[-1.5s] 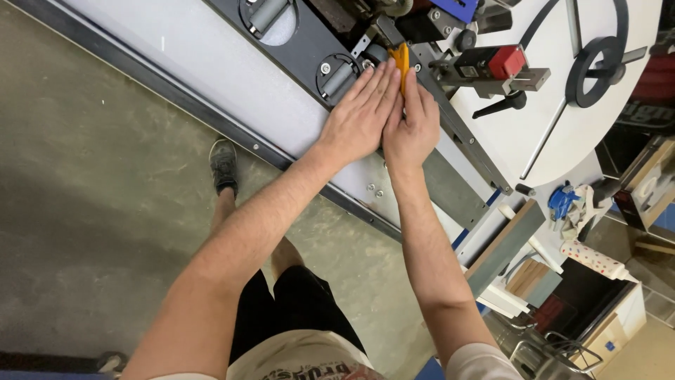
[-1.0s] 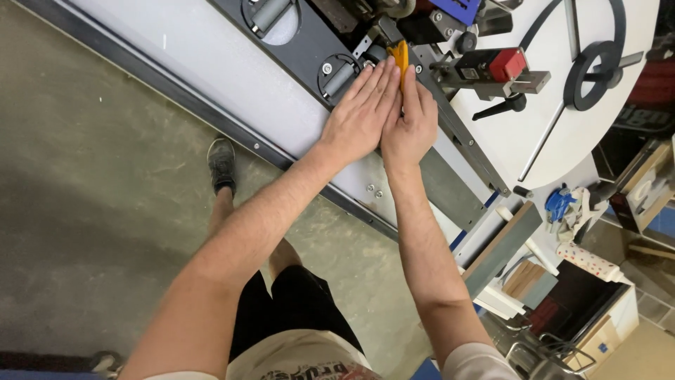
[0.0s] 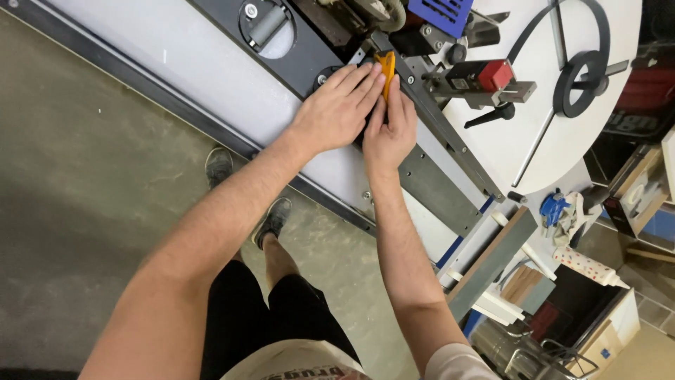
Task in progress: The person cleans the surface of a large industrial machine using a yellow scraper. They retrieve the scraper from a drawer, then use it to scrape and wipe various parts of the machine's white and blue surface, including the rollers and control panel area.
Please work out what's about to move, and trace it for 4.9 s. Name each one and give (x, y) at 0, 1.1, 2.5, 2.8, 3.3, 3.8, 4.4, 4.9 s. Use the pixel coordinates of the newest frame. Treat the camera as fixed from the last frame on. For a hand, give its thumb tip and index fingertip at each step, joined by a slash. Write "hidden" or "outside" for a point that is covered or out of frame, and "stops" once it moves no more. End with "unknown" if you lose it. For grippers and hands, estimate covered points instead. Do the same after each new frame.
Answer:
yellow scraper: (387, 70) (384, 67) (377, 63) (372, 60) (382, 87) (398, 93) (391, 80) (389, 75)
left hand: (369, 106)/(384, 77) (369, 104)/(380, 74) (369, 107)/(375, 73) (363, 101)/(371, 69) (369, 80)/(368, 57) (250, 115)/(246, 114) (374, 99)/(384, 80) (371, 99)/(380, 69)
right hand: (386, 97)/(396, 79) (384, 94)/(392, 75) (377, 90)/(386, 72) (371, 89)/(384, 67) (379, 109)/(394, 91) (394, 109)/(404, 96) (384, 91)/(385, 95) (384, 85)/(382, 88)

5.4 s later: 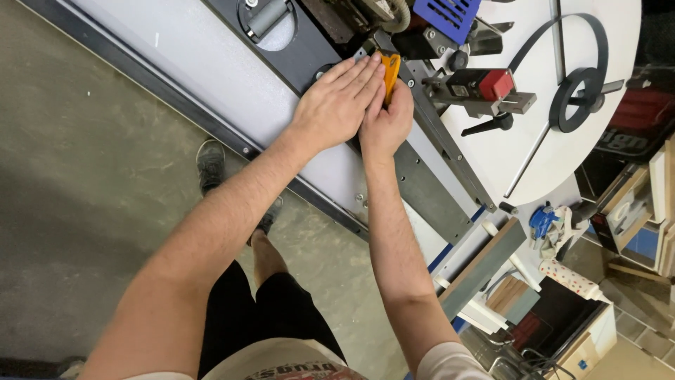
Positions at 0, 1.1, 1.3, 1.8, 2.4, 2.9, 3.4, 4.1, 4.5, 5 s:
yellow scraper: (390, 72) (390, 70) (389, 70) (389, 63) (382, 62) (380, 72) (381, 67) (382, 69) (378, 89) (391, 147)
left hand: (371, 97)/(383, 67) (371, 95)/(382, 64) (368, 93)/(381, 63) (376, 93)/(384, 61) (371, 90)/(377, 60) (367, 93)/(374, 66) (365, 93)/(373, 66) (368, 93)/(376, 65) (354, 80)/(362, 51) (183, 202)/(173, 189)
right hand: (386, 83)/(383, 92) (384, 79)/(380, 91) (385, 79)/(381, 94) (384, 77)/(379, 85) (379, 80)/(380, 83) (376, 82)/(375, 85) (375, 85)/(374, 86) (379, 83)/(377, 82) (375, 95)/(377, 105) (383, 154)/(388, 149)

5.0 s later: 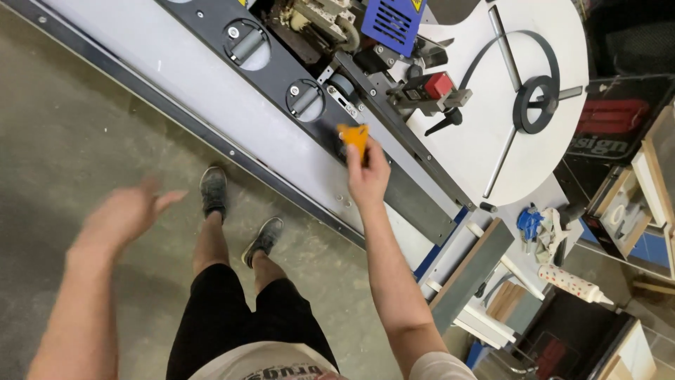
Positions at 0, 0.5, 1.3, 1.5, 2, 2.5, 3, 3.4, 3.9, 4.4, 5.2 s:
yellow scraper: (355, 139) (365, 92) (360, 87) (360, 84) (356, 80) (353, 76) (345, 64) (345, 104) (348, 70) stops
left hand: (173, 194)/(166, 186) (344, 107)/(357, 86) (336, 109)/(350, 84) (335, 108)/(348, 83) (337, 109)/(347, 80) (336, 104)/(345, 75) (329, 98)/(338, 67) (334, 100)/(334, 96) (331, 86)/(342, 66) stops
right hand: (349, 146)/(354, 142) (364, 93)/(367, 94) (353, 89)/(360, 91) (353, 88)/(357, 88) (352, 85)/(354, 90) (348, 79)/(349, 88) (342, 70)/(342, 76) (338, 107)/(339, 106) (342, 73)/(348, 83) (338, 67)/(339, 67) (339, 71)/(342, 73)

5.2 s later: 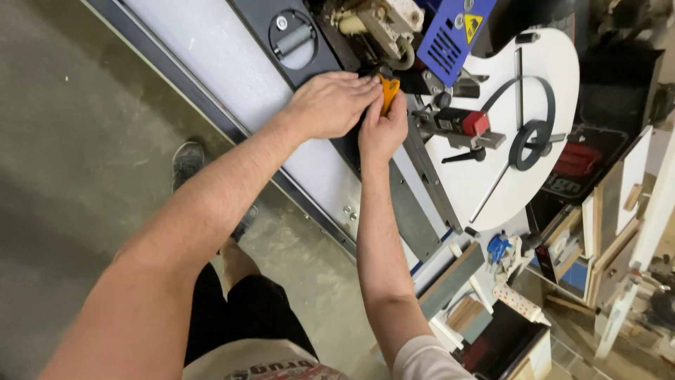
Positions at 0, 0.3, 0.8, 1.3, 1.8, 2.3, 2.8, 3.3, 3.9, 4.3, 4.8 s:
yellow scraper: (389, 93) (388, 88) (386, 93) (394, 107) (392, 102) (391, 101) (390, 102) (391, 100) (388, 95) (384, 90) (374, 126)
left hand: (368, 106)/(381, 86) (364, 106)/(382, 85) (362, 105)/(381, 85) (362, 116)/(385, 103) (363, 113)/(384, 100) (365, 112)/(386, 98) (366, 113)/(386, 96) (365, 111)/(385, 97) (363, 110)/(383, 92) (361, 104)/(381, 89) (368, 105)/(361, 108)
right hand: (382, 92)/(382, 94) (383, 92)/(386, 90) (381, 95)/(385, 88) (392, 112)/(394, 108) (388, 106)/(390, 104) (388, 104)/(391, 104) (385, 102)/(389, 100) (384, 102)/(389, 101) (384, 99)/(390, 97) (382, 93)/(383, 91) (371, 126)/(371, 125)

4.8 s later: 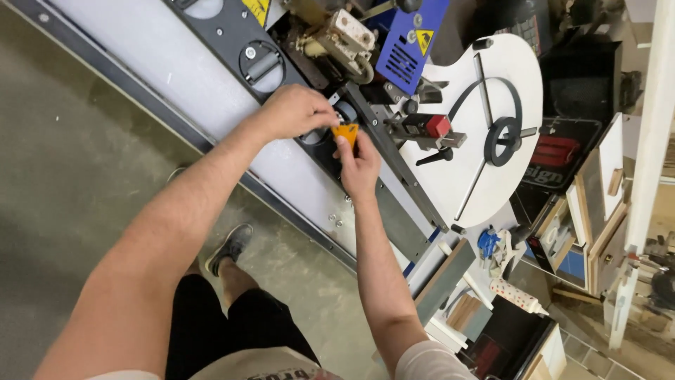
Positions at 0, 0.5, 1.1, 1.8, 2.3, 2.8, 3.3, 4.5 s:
yellow scraper: (347, 135) (364, 120) (362, 118) (361, 117) (354, 108) (349, 101) (347, 153) (351, 175)
left hand: (339, 117)/(333, 120) (348, 149)/(353, 122) (348, 144)/(357, 117) (343, 140)/(354, 117) (340, 131)/(352, 110) (336, 119)/(343, 108) (340, 148)/(337, 149) (339, 116)/(338, 102)
right hand: (344, 136)/(344, 135) (364, 123)/(363, 119) (360, 120)/(362, 116) (357, 118)/(360, 116) (352, 111)/(355, 110) (346, 102)/(348, 103) (338, 155)/(337, 158) (350, 178)/(346, 179)

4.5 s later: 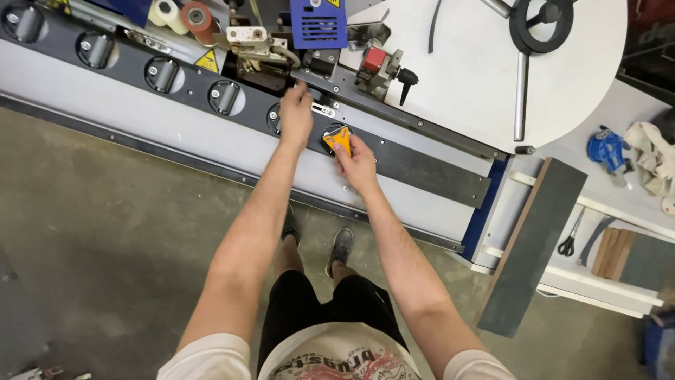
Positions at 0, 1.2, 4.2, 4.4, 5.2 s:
yellow scraper: (339, 140) (339, 139) hidden hidden (272, 89)
left hand: (311, 96)/(309, 85) (292, 83)/(268, 91) (270, 101)/(272, 86) (255, 89)/(257, 81) (222, 91)/(227, 100)

